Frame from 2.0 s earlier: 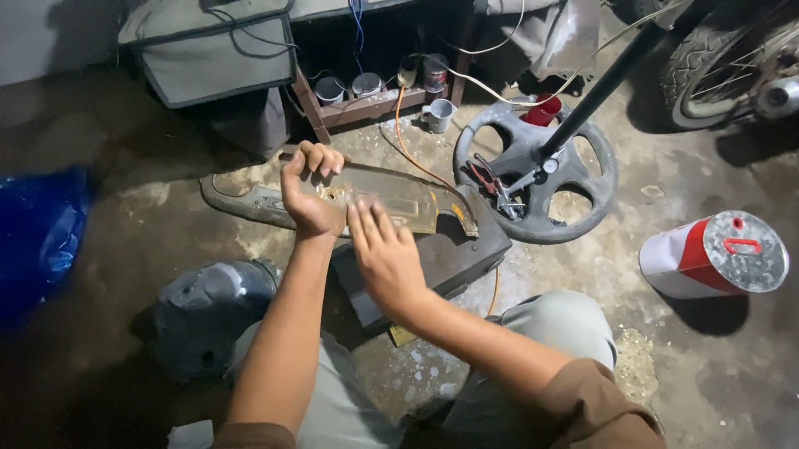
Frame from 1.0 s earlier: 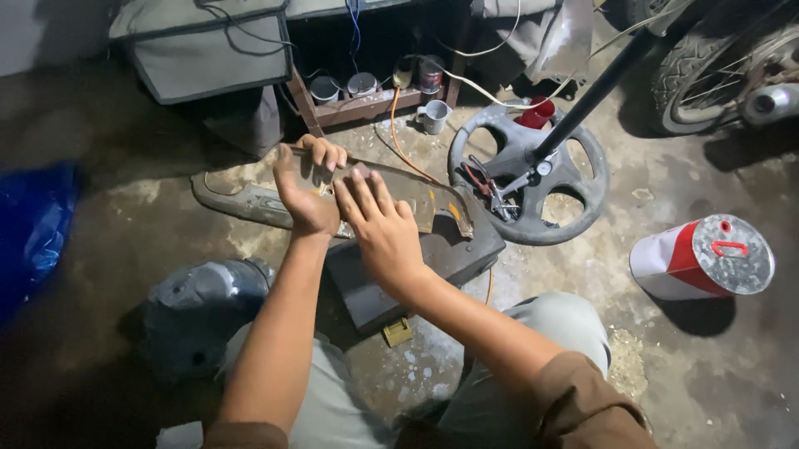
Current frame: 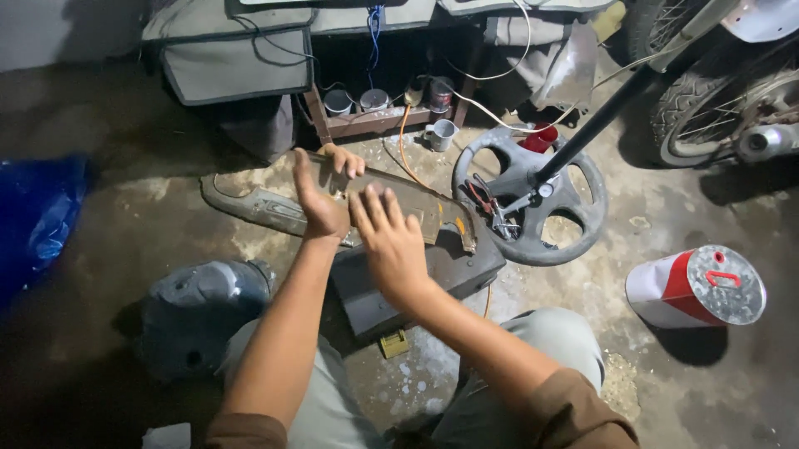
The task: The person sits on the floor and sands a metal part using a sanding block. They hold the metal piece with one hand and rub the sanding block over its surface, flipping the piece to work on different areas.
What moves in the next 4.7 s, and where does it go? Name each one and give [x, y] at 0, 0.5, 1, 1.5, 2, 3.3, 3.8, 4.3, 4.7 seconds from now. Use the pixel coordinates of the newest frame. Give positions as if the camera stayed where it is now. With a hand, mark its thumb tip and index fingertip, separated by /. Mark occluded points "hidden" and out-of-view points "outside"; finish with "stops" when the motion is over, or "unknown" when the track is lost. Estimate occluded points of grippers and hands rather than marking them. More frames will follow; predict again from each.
silver metal chain guard with orange patches: [395, 200] [375, 201] [374, 199] [378, 198] [369, 195] [396, 199] [410, 199] [409, 199] [414, 195]
brown sanding block: [371, 195] [370, 209] [372, 216] hidden hidden [407, 228] [412, 230] [413, 238] [424, 239]
left hand: [291, 150]/[335, 174] [291, 146]/[325, 172] [292, 144]/[322, 169] [294, 148]/[312, 169] [325, 175]/[316, 184] [353, 189]/[345, 202] [361, 194]/[356, 204] [356, 193]/[351, 202] [335, 188]/[362, 188]
right hand: [375, 227]/[349, 192] [372, 251]/[350, 210] [375, 252]/[353, 213] [394, 262]/[372, 208] [396, 247]/[382, 207] [405, 253]/[389, 220] [411, 257]/[396, 228] [407, 261]/[393, 229] [408, 267]/[414, 213]

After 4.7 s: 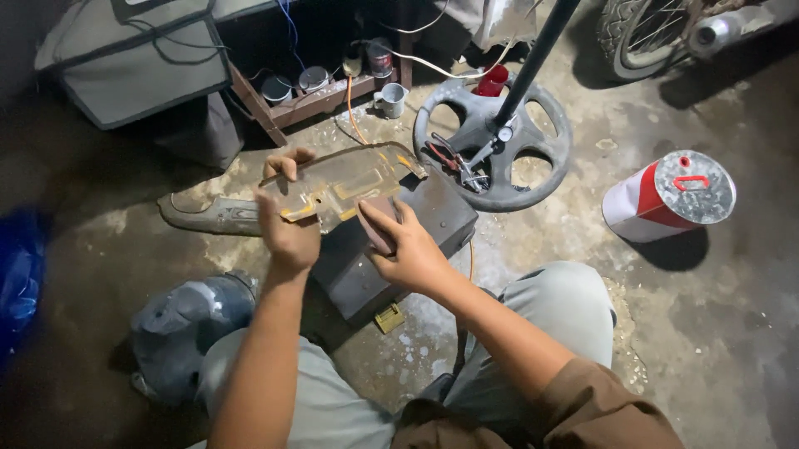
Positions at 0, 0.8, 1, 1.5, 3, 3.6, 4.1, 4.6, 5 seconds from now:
silver metal chain guard with orange patches: [342, 182] [343, 228] [344, 233] [297, 176] [288, 107] [316, 92] [308, 91] [309, 91] [317, 95]
brown sanding block: [378, 222] [373, 251] [374, 258] [318, 321] [354, 233] [377, 176] [373, 170] [388, 185] [387, 187]
left hand: [250, 193]/[287, 186] [316, 229]/[326, 234] [333, 260]/[333, 250] [271, 229]/[280, 214] [288, 196]/[269, 169] [331, 196]/[305, 151] [330, 193]/[298, 148] [331, 190]/[292, 145] [349, 197]/[306, 151]
right hand: [369, 253]/[362, 198] [362, 261]/[356, 247] [367, 271]/[355, 251] outside/[310, 372] [337, 261]/[339, 241] [353, 160]/[376, 170] [353, 156]/[374, 168] [375, 154]/[382, 174] [365, 166]/[379, 172]

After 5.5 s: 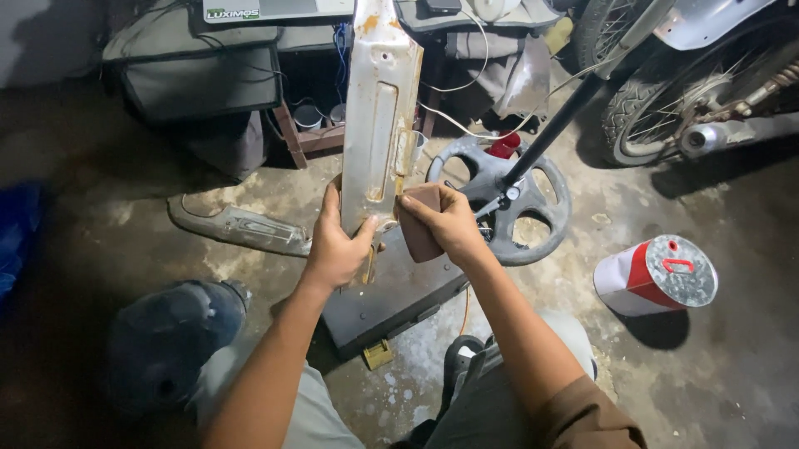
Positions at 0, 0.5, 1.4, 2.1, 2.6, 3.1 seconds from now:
silver metal chain guard with orange patches: [380, 125] [384, 131] [378, 142] [392, 143] stops
left hand: [386, 222]/[355, 177] [384, 220]/[351, 182] [383, 228]/[349, 193] [393, 230]/[354, 197] [394, 231]/[353, 198] [396, 236]/[353, 203]
right hand: [397, 200]/[407, 201] [397, 201]/[416, 211] [394, 207]/[410, 216] [405, 207]/[418, 216] stops

